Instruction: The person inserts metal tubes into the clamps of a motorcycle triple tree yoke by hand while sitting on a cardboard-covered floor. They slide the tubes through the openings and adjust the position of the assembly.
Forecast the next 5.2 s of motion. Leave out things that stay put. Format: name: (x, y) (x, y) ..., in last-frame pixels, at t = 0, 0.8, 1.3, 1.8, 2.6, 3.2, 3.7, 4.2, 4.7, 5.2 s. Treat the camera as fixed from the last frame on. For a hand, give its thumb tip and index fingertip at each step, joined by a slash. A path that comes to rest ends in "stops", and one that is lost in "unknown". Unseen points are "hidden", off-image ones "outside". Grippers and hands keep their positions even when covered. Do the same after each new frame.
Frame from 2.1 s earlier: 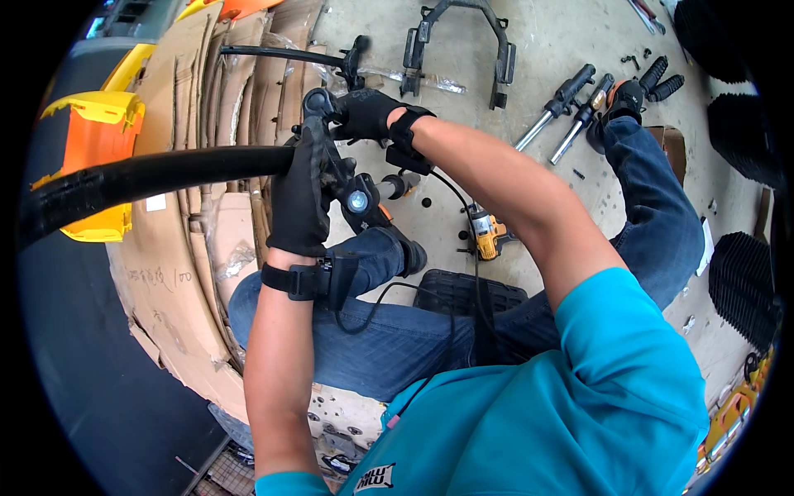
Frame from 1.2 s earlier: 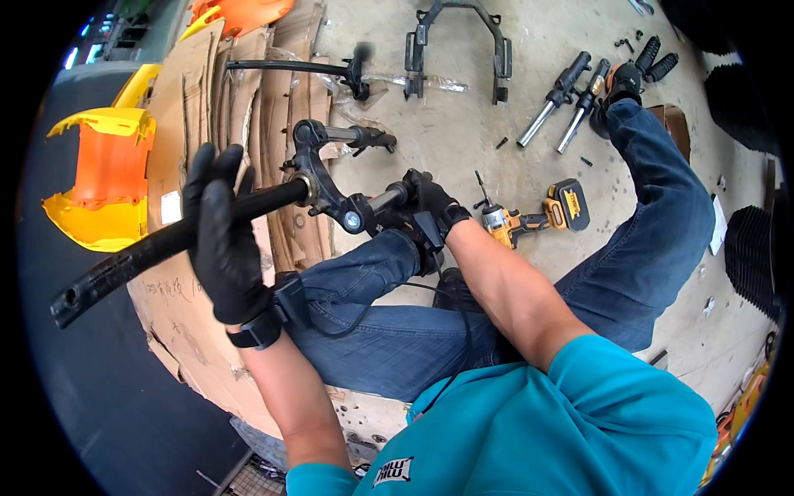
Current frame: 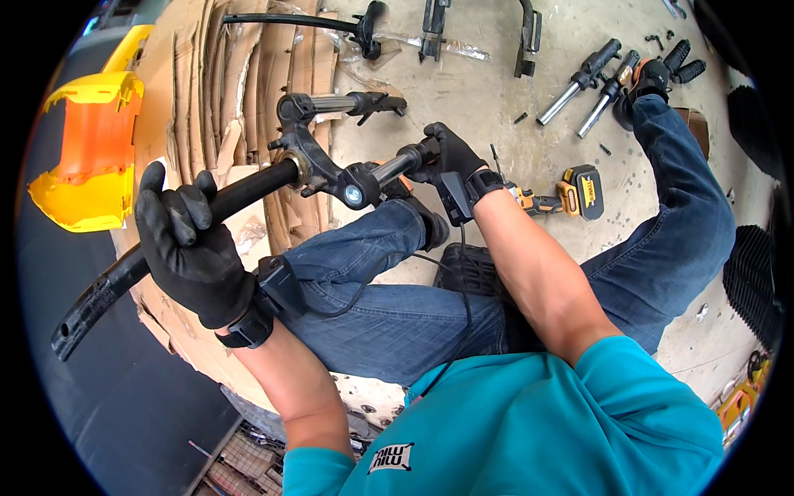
black triple tree yoke with steering stem: (279, 175) (288, 182) (285, 181) (260, 179) (269, 178) (304, 209) (442, 264) (436, 276) (422, 285) (354, 273)
chrome and black fork tube: (354, 103) (354, 106) (340, 109) (368, 107) (308, 106) (319, 159) (380, 184) (364, 201) (407, 151) (422, 134)
chrome and black fork tube: (406, 160) (414, 164) (396, 169) (335, 155) (355, 167) (438, 133) (468, 112) (477, 184) (445, 181) (414, 178)
left hand: (144, 206)/(162, 161) (165, 215)/(178, 166) (170, 207)/(187, 156) (187, 217)/(197, 167) (172, 205)/(189, 154) (215, 219)/(219, 172) (493, 292)/(469, 249) (497, 273)/(422, 216) (505, 249)/(335, 97) (325, 106)/(354, 119)
right hand: (414, 171)/(418, 141) (453, 133)/(442, 157) (446, 119)/(448, 115) (387, 125)/(361, 96) (418, 105)/(423, 92) (425, 153)/(424, 123) (463, 122)/(469, 115) (492, 279)/(507, 213) (415, 360)/(398, 337) (452, 304)/(413, 284)

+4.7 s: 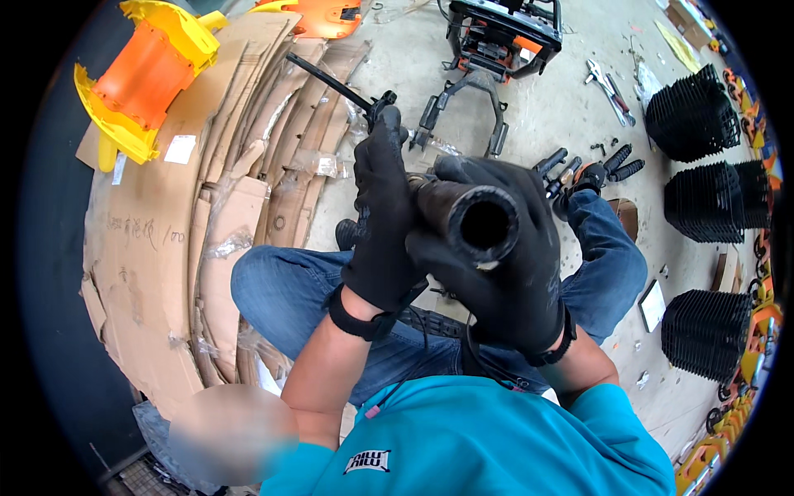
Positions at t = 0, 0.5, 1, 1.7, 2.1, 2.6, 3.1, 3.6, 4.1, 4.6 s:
black triple tree yoke with steering stem: (440, 202) (404, 197) (438, 212) (432, 214) (432, 212) (429, 206) (424, 219) (419, 205) (413, 126) (396, 108)
chrome and black fork tube: (406, 189) (407, 194) (408, 196) (397, 198) (400, 198) (393, 193) (395, 196) (394, 188) (394, 178) (395, 161)
chrome and black fork tube: (447, 178) (432, 174) (417, 170) (416, 167) (416, 164) (419, 160) (411, 166) (411, 163) (441, 152) (446, 138)
left hand: (474, 215)/(419, 120) (344, 152)/(356, 173) (404, 174)/(411, 187) (386, 185)/(397, 191) (384, 182)/(396, 192) (382, 174)/(395, 181) (382, 185)/(394, 187) (375, 187)/(389, 188) (403, 163)/(387, 119) (408, 141)/(400, 118)
right hand: (429, 249)/(456, 167) (447, 232)/(450, 177) (520, 296)/(541, 217) (498, 289)/(493, 236) (501, 292)/(501, 219) (486, 293)/(502, 216) (467, 321)/(474, 245) (454, 244)/(470, 190) (364, 60)/(382, 33) (419, 51)/(401, 33)

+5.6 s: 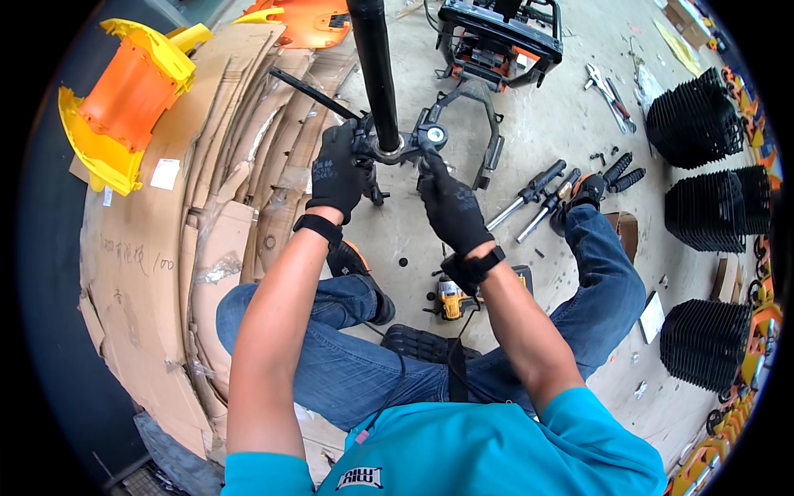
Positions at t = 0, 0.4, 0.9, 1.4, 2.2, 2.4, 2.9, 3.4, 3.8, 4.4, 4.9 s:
black triple tree yoke with steering stem: (387, 130) (387, 128) (392, 134) (389, 137) (352, 205) (350, 213) (354, 215) (365, 220) stops
chrome and black fork tube: (371, 186) (369, 185) (373, 193) (374, 191) (387, 192) (387, 194) (393, 183) stops
chrome and black fork tube: (428, 161) (425, 159) (427, 167) (430, 165) (405, 225) (406, 231) stops
left hand: (360, 161)/(355, 124) (361, 159)/(352, 122) (380, 170)/(359, 122) (374, 170)/(359, 124) (343, 198)/(346, 167) (336, 210)/(335, 176) (330, 230)/(336, 191) (343, 251)/(346, 214) (334, 245)/(341, 209) (344, 245)/(349, 209) (346, 247)/(349, 214)
right hand: (428, 177)/(432, 145) (428, 183)/(429, 150) (446, 182)/(450, 163) (421, 167)/(424, 152) (403, 235)/(405, 214) (409, 238)/(413, 216) (425, 223)/(400, 239) (420, 217)/(409, 222) (413, 212)/(411, 218) (432, 215)/(410, 220) (431, 215)/(411, 221)

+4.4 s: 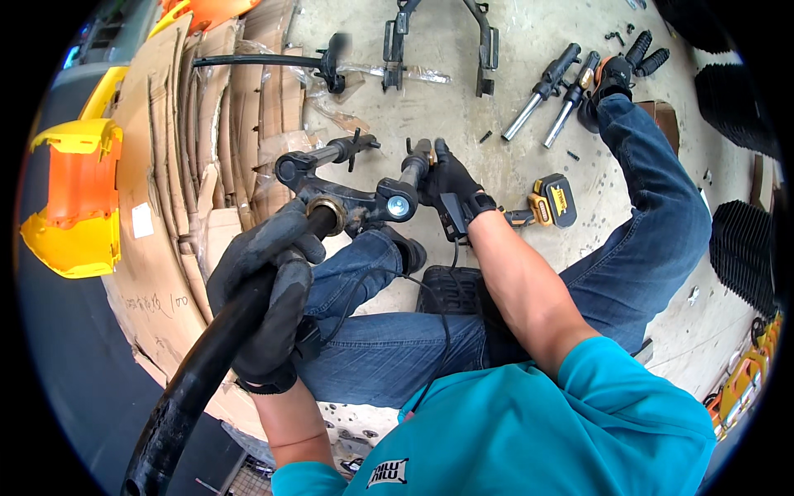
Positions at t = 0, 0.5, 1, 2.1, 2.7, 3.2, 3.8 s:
black triple tree yoke with steering stem: (316, 224) (317, 225) (254, 202) (208, 182) (206, 173) (216, 153) (193, 134)
chrome and black fork tube: (339, 150) (337, 148) (313, 146) (288, 149) (271, 146) (291, 130) (288, 120)
chrome and black fork tube: (414, 167) (415, 169) (388, 174) (326, 203) (324, 172) (328, 171) (313, 182)
left hand: (300, 269)/(290, 217) (305, 267)/(295, 221) (173, 222)/(190, 178) (148, 159)/(168, 150) (157, 160)/(160, 143) (254, 139)/(246, 131) (250, 143)/(252, 129)
right hand: (436, 138)/(412, 153) (435, 139)/(414, 152) (409, 148)/(398, 158) (310, 220)/(312, 200) (305, 194)/(311, 176) (305, 191)/(312, 174) (285, 205)/(292, 188)

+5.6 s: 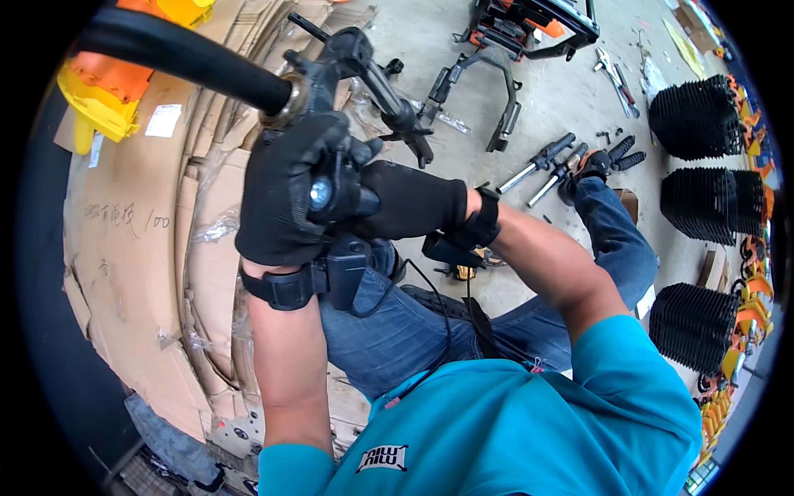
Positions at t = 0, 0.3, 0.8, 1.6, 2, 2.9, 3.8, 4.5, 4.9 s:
black triple tree yoke with steering stem: (273, 94) (281, 90) (289, 92) (305, 102) (267, 116) (245, 117) (266, 102) (294, 100) (306, 99)
chrome and black fork tube: (397, 114) (402, 101) (414, 104) (410, 119) (439, 159) (445, 164) (451, 149) stops
chrome and black fork tube: (378, 202) (384, 195) (381, 205) (398, 213) (402, 200) (390, 187) (387, 208) (393, 209) (399, 208)
left hand: (363, 173)/(350, 129) (375, 181)/(360, 120) (389, 191)/(369, 134) (365, 167)/(366, 143) (339, 183)/(345, 151) (318, 159)/(304, 141) (334, 143)/(341, 142) (363, 162)/(358, 131) (385, 162)/(371, 133)
right hand: (347, 231)/(332, 214) (349, 218)/(347, 200) (357, 235)/(337, 209) (377, 127)/(388, 128) (417, 168)/(424, 159) (417, 153)/(416, 152) (377, 234)/(367, 203) (379, 251)/(363, 233) (365, 233)/(355, 210)

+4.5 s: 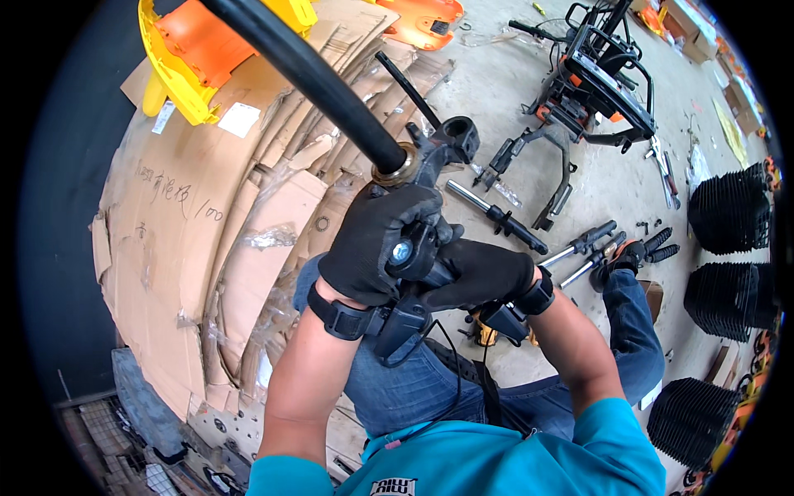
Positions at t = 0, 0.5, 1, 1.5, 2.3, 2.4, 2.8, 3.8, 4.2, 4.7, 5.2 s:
black triple tree yoke with steering stem: (385, 154) (396, 155) (404, 159) (415, 169) (363, 129) (330, 133) (356, 154) (374, 176) (466, 219) (589, 294) (608, 253)
chrome and black fork tube: (444, 270) (450, 270) (451, 269) (460, 282) (485, 313) (495, 305) (479, 261) (469, 246) stops
left hand: (434, 228)/(435, 198) (453, 233)/(445, 202) (454, 248)/(455, 216) (466, 268)/(466, 223) (402, 170)/(420, 164) (372, 153)/(397, 149) (391, 191)/(394, 210) (412, 217)/(421, 208) (470, 279)/(477, 269) (576, 280)/(573, 278) (538, 208)/(529, 192)
right hand: (425, 306)/(413, 285) (414, 286)/(410, 263) (425, 280)/(424, 258) (432, 306)/(419, 276) (461, 326)/(463, 317) (469, 316)/(469, 304) (442, 251)/(443, 242) (465, 215)/(467, 212) (507, 262)/(515, 212) (548, 325)/(557, 311) (586, 274)/(584, 282)

